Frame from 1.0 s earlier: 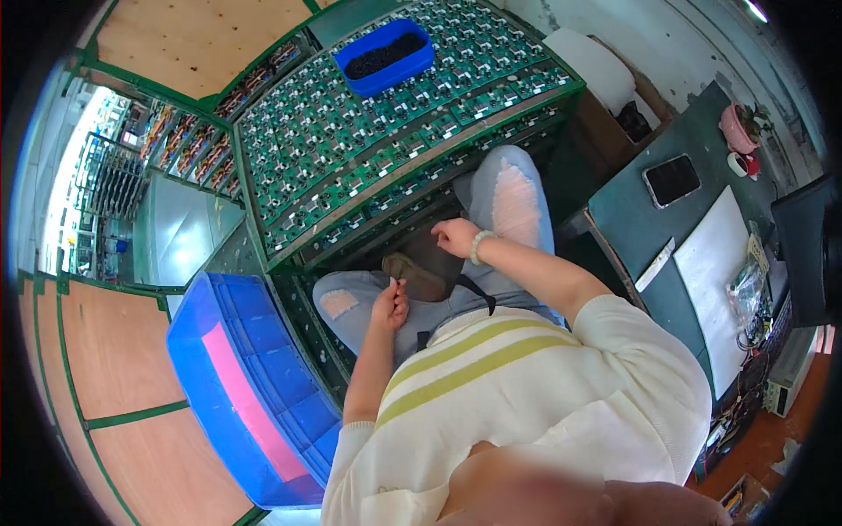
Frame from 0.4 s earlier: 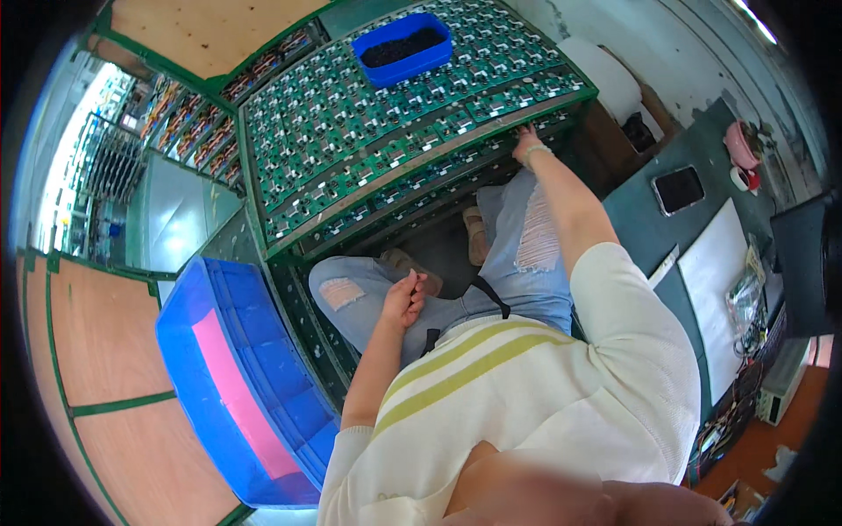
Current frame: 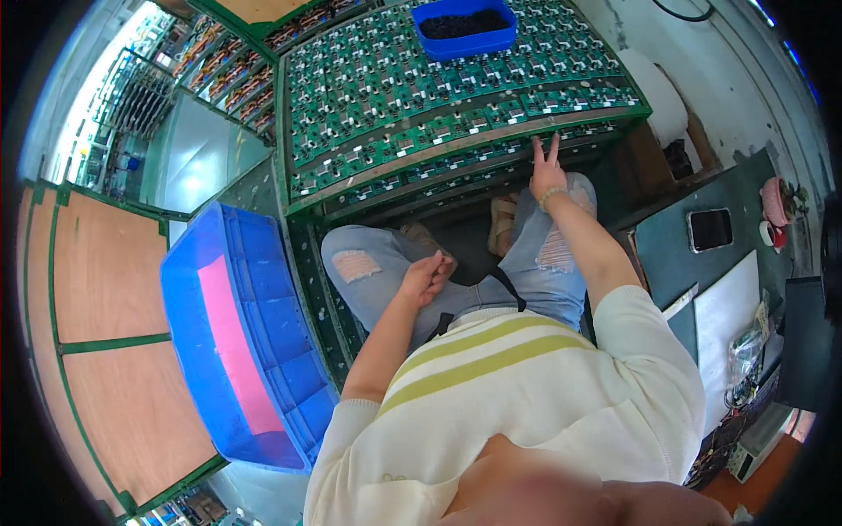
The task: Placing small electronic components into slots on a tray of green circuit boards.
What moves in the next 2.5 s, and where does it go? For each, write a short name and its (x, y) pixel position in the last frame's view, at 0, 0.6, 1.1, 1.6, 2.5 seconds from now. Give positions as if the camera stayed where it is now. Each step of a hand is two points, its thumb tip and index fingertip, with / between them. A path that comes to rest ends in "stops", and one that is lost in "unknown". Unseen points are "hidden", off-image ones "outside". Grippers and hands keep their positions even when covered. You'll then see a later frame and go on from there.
right hand: (540, 179)/(533, 139) (457, 206)/(440, 177) (440, 244)/(418, 225) (487, 224)/(481, 204) (518, 194)/(525, 184)

